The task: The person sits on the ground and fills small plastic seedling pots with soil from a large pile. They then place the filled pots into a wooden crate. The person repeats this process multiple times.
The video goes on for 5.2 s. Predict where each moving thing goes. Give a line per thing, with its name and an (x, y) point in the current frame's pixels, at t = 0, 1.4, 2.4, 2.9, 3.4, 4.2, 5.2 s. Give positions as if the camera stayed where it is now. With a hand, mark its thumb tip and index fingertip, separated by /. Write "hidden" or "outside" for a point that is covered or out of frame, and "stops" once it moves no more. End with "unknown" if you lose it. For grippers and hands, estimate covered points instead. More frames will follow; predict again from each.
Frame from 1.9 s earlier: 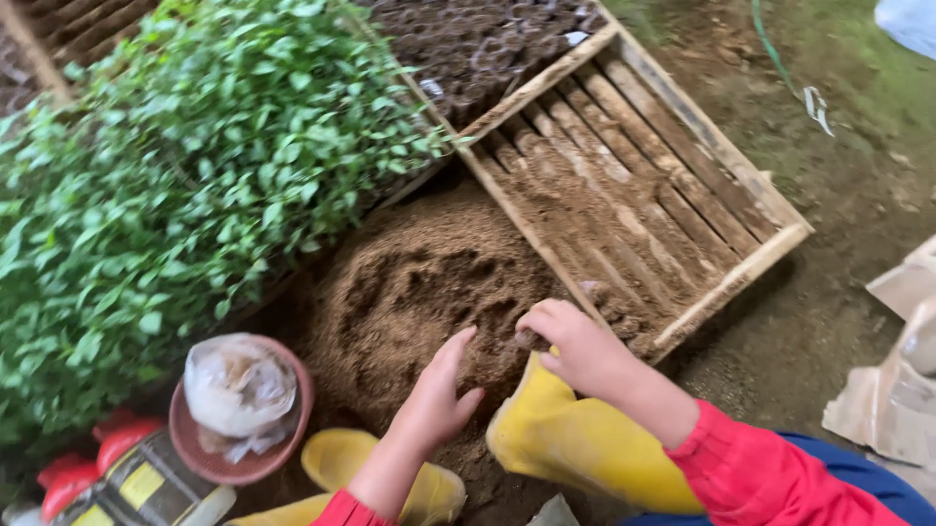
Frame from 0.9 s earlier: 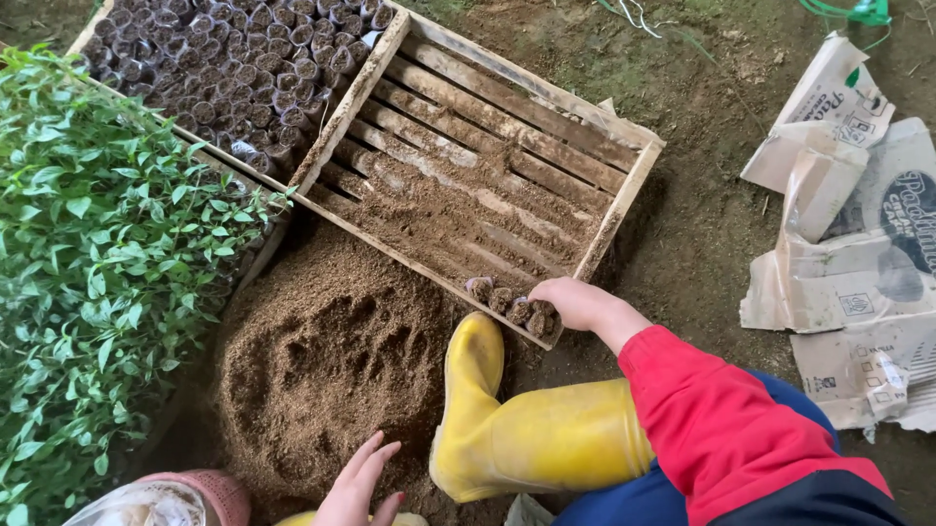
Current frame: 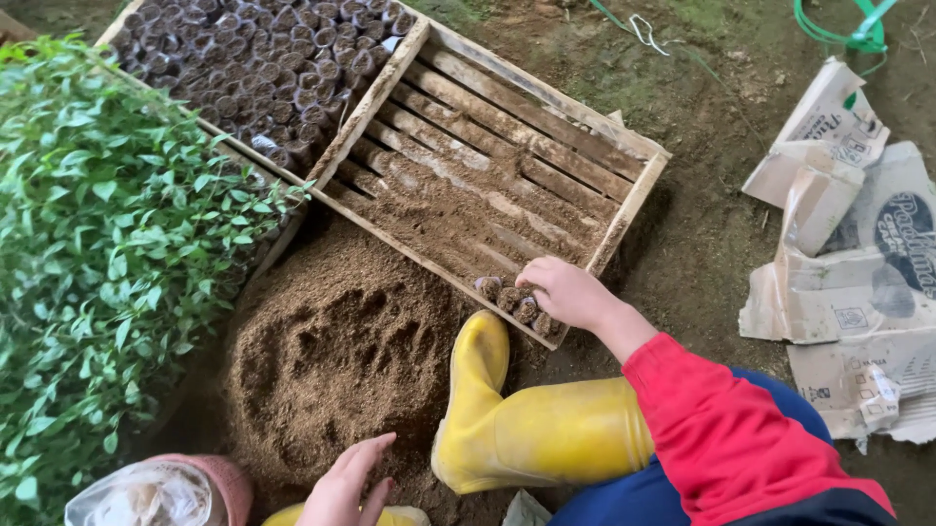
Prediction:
small plastic seedling pot: hidden hidden (289, 431) (321, 410) (306, 428) (322, 424) (260, 411)
left hand: (384, 490)/(390, 441) outside (240, 468)/(247, 455) (255, 475)/(271, 502) (294, 460)/(291, 445) (309, 455)/(302, 442) (259, 432)/(244, 432)
right hand: (541, 291)/(522, 287) (263, 481)/(246, 480) (328, 409)/(318, 392) (317, 420)/(317, 382) (321, 442)/(313, 394) (335, 437)/(326, 402) (279, 406)/(253, 390)

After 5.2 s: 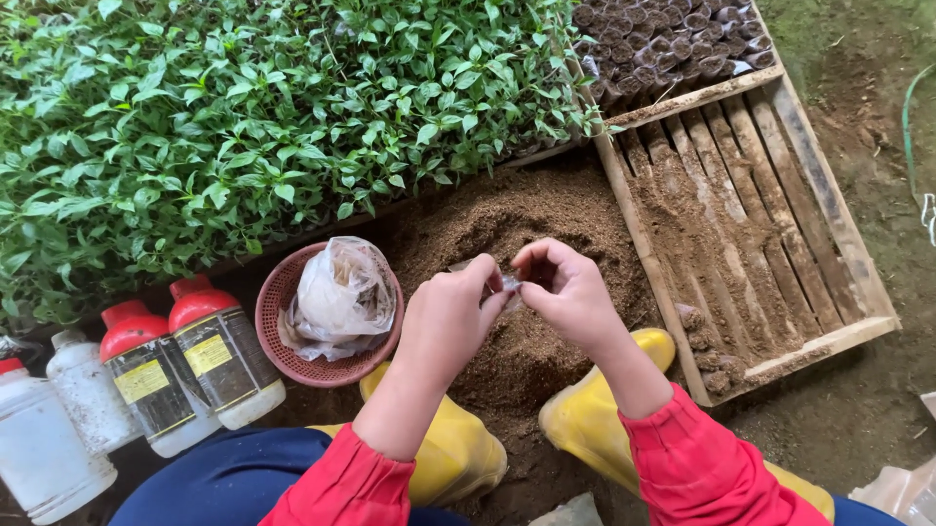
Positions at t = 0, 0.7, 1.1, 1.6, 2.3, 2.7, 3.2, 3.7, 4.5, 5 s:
small plastic seedling pot: (509, 285) (510, 313) (517, 309) (514, 305) (515, 320) (524, 309) (527, 321) (516, 324) (527, 320) (525, 327)
left hand: (501, 301)/(491, 293) (488, 323)/(503, 328) (504, 326)/(513, 318) (512, 332)/(518, 317) (507, 331)/(516, 315) (505, 323)/(512, 331) (515, 325)/(528, 313) (524, 336)/(535, 314) (531, 336)/(542, 310) (534, 344)/(543, 310)
right hand: (518, 292)/(514, 265) (515, 337)/(516, 313) (582, 272)/(570, 281) (586, 256)/(576, 291) (523, 320)/(528, 322) (534, 313)/(537, 318) (563, 291)/(561, 298) (586, 266)/(571, 297) (563, 290)/(570, 295) (601, 270)/(593, 290)

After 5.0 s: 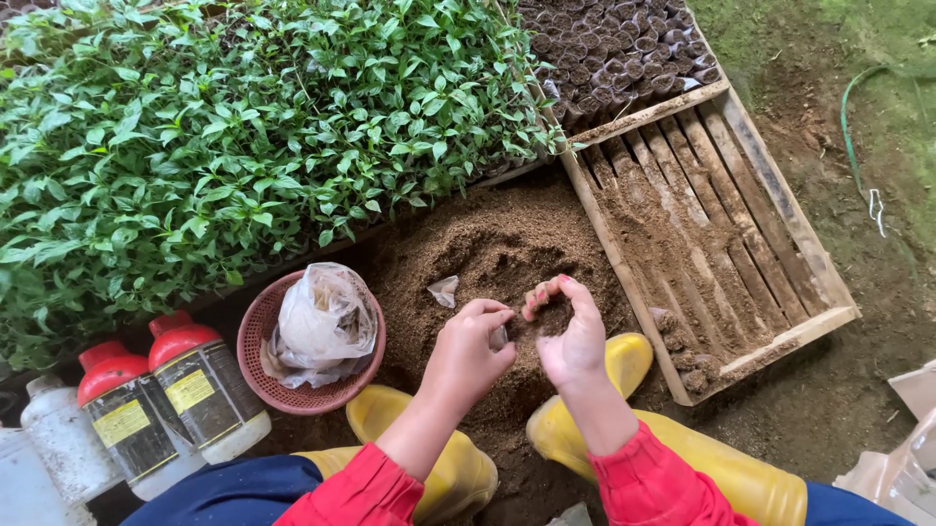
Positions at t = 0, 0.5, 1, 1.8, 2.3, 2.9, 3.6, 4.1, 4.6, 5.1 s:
small plastic seedling pot: (499, 336) (506, 331) (511, 336) (508, 335) (485, 308) (490, 322) (484, 332) (521, 351) (719, 339) (667, 347)
left hand: (509, 351)/(515, 318) (516, 348)/(522, 313) (504, 359)/(511, 330) (503, 353)/(514, 318) (488, 331)/(489, 299) (485, 343)/(494, 313) (496, 350)/(495, 327) (512, 363)/(503, 280) (526, 422)/(535, 365) (483, 431)/(494, 395)
right hand: (564, 276)/(558, 295) (513, 327)/(522, 312) (542, 298)/(543, 296) (514, 337)/(522, 298) (494, 337)/(491, 323) (549, 293)/(536, 286) (537, 357)/(481, 301) (531, 375)/(512, 344) (719, 356)/(702, 335) (677, 356)/(655, 346)

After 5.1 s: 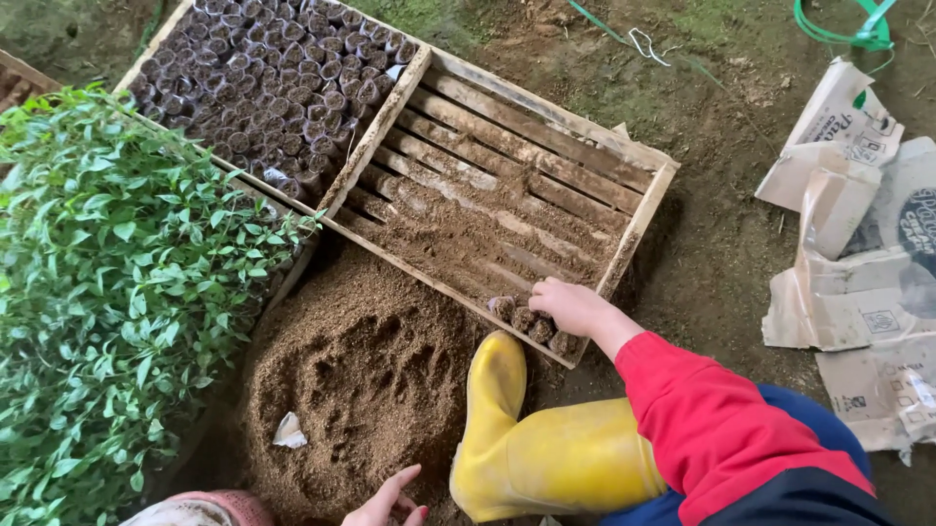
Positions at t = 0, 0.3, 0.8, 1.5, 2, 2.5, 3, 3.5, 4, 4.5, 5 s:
small plastic seedling pot: (290, 431) (290, 431) (290, 431) (290, 431) (297, 429) (314, 443) (313, 458) (321, 441) (284, 458) (311, 450) (348, 434)
left hand: (420, 511)/(414, 468) (414, 510)/(409, 466) (404, 503)/(400, 463) (408, 520)/(394, 504) outside (266, 467)/(302, 483) (295, 484)/(303, 481) (307, 473)/(309, 470) (278, 482)/(280, 489) (307, 470)/(318, 463) (352, 451)/(348, 452)
right hand: (560, 309)/(538, 313) (573, 319)/(522, 305) (560, 296)/(528, 286) (383, 429)/(388, 424) (328, 443)/(310, 432) (359, 458)/(328, 452) (348, 468)/(340, 465) (334, 444)/(347, 448) (395, 387)/(406, 360) (376, 415)/(378, 407) (322, 368)/(328, 405)

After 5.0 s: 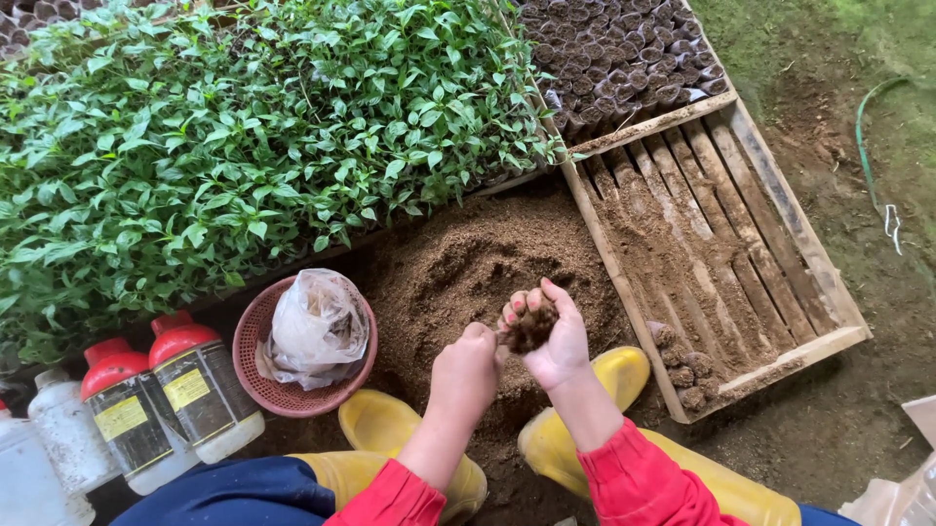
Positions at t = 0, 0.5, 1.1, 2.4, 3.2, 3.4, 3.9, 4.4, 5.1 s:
small plastic seedling pot: (499, 339) (500, 347) (502, 346) (505, 343) (502, 344) (507, 340) (516, 334) stops
left hand: (495, 354)/(488, 352) (496, 366)/(493, 356) (502, 363)/(502, 335) (497, 359)/(505, 332) (501, 359)/(501, 336) (501, 355)/(506, 324) (504, 365)/(516, 317) (514, 365)/(519, 330) (517, 362)/(514, 332)
right hand: (549, 278)/(540, 308) (546, 284)/(533, 326) (508, 335)/(517, 308) (516, 342)/(516, 333) (536, 310)/(512, 315) (518, 330)/(527, 302) (529, 344)/(522, 302) (549, 302)/(542, 292) (556, 323)/(549, 303)

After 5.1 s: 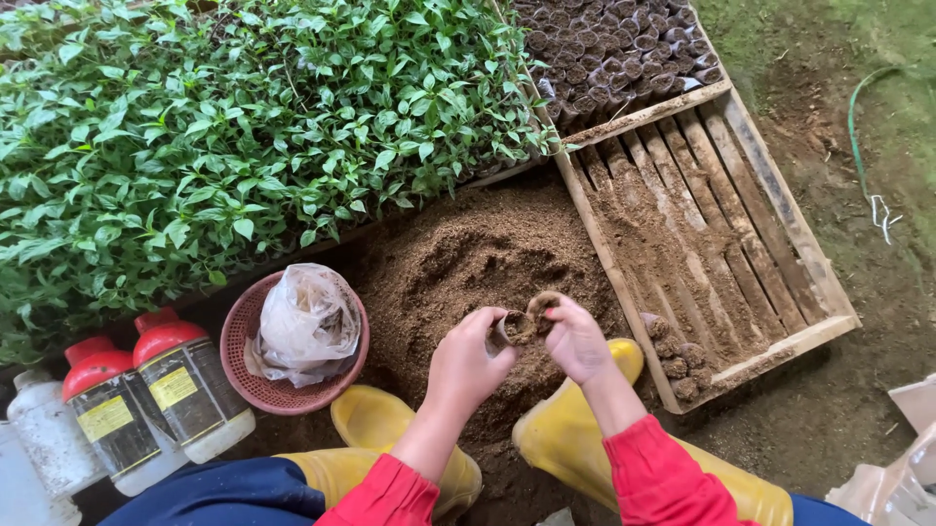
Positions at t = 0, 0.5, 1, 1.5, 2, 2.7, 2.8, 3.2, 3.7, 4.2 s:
small plastic seedling pot: (512, 329) (511, 328) (506, 332) (569, 335) (682, 310) (680, 324) stops
small plastic seedling pot: hidden hidden hidden (502, 361) (488, 367) (485, 365) (484, 364) (494, 387) (524, 368) (528, 343)
left hand: (511, 352)/(508, 322) (509, 352)/(503, 325) (511, 352)/(504, 327) (525, 366)/(516, 320) (511, 365)/(502, 340) (506, 364)/(506, 340) (506, 364)/(504, 340) (507, 344)/(505, 334) (515, 315)/(530, 307) (514, 336)/(514, 302)
right hand: (548, 313)/(541, 293) (533, 322)/(518, 307) (546, 359)/(510, 300) (570, 354)/(559, 326) (680, 321)/(663, 308) (692, 349)/(650, 315) (691, 343)/(656, 308) (694, 327)/(672, 300) (551, 359)/(543, 357) (531, 346)/(533, 357)

